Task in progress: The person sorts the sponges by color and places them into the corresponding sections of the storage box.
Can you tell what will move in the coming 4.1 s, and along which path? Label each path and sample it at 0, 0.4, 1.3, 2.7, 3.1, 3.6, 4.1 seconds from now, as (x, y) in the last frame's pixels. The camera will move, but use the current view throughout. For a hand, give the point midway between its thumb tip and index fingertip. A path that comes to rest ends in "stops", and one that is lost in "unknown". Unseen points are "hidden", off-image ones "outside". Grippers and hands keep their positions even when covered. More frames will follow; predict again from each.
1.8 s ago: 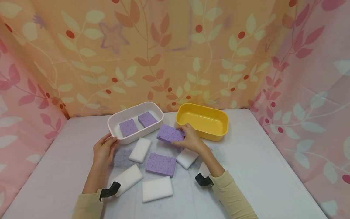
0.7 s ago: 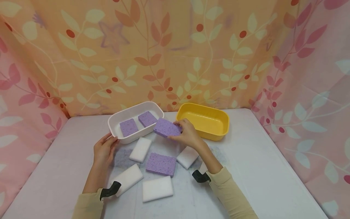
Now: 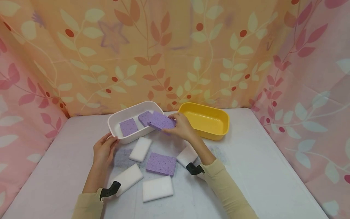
purple sponge: (162, 122) (158, 119) (151, 113) (145, 112) (146, 114) stops
right hand: (165, 125) (161, 121) (153, 115) (147, 115) stops

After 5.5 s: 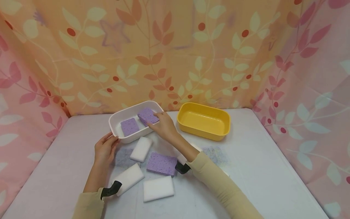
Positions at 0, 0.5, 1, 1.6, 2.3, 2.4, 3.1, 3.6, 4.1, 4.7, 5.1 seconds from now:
purple sponge: (162, 164) (162, 164) (162, 164) (162, 164) (161, 164) (161, 164) (161, 164) (160, 162) (159, 157) (155, 151) (152, 147)
right hand: (150, 119) (153, 128) (154, 138) (154, 148) (154, 160) (154, 161) (156, 164) (156, 161) (154, 157) (151, 151) (148, 146)

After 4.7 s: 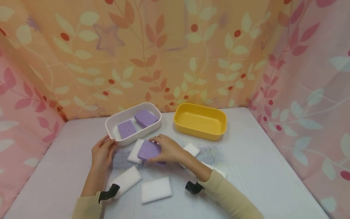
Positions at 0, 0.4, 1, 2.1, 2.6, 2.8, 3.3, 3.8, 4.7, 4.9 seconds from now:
purple sponge: (152, 152) (149, 148) (143, 140) (130, 130) (126, 124) (123, 123) (123, 122) (124, 125) stops
right hand: (147, 152) (145, 148) (140, 139) (128, 127) (123, 123) (120, 122) (121, 121) (122, 126) stops

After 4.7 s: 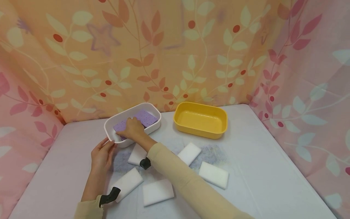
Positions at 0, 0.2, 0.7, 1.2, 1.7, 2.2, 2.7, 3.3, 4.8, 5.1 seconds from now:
right hand: (121, 130) (122, 129) (125, 127) (128, 127) (134, 128) (143, 130) (156, 130) (172, 128) (198, 121) (203, 119)

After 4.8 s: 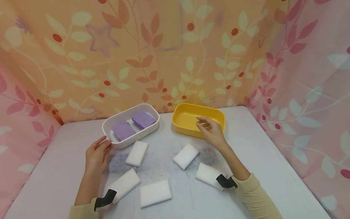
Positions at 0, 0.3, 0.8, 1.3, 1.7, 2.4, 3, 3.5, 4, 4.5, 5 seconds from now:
white sponge: (124, 185) (124, 185) (124, 185) (124, 185) (124, 185) (124, 185) (124, 185) (124, 185) (125, 185) (125, 182) (131, 173)
left hand: (106, 138) (108, 137) (113, 136) (117, 140) (124, 146) (129, 158) (127, 171) (127, 180) (129, 182) (128, 178) (134, 171)
right hand: (196, 122) (201, 120) (209, 119) (214, 119) (219, 119) (226, 121) stops

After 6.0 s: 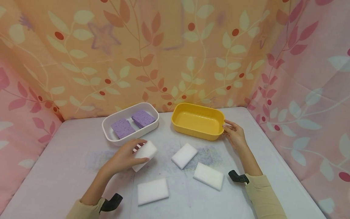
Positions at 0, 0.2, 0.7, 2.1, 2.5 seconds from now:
white sponge: (144, 155) (148, 152) (155, 144) (176, 128) (180, 123)
left hand: (147, 152) (150, 148) (157, 140) (175, 124) (180, 119)

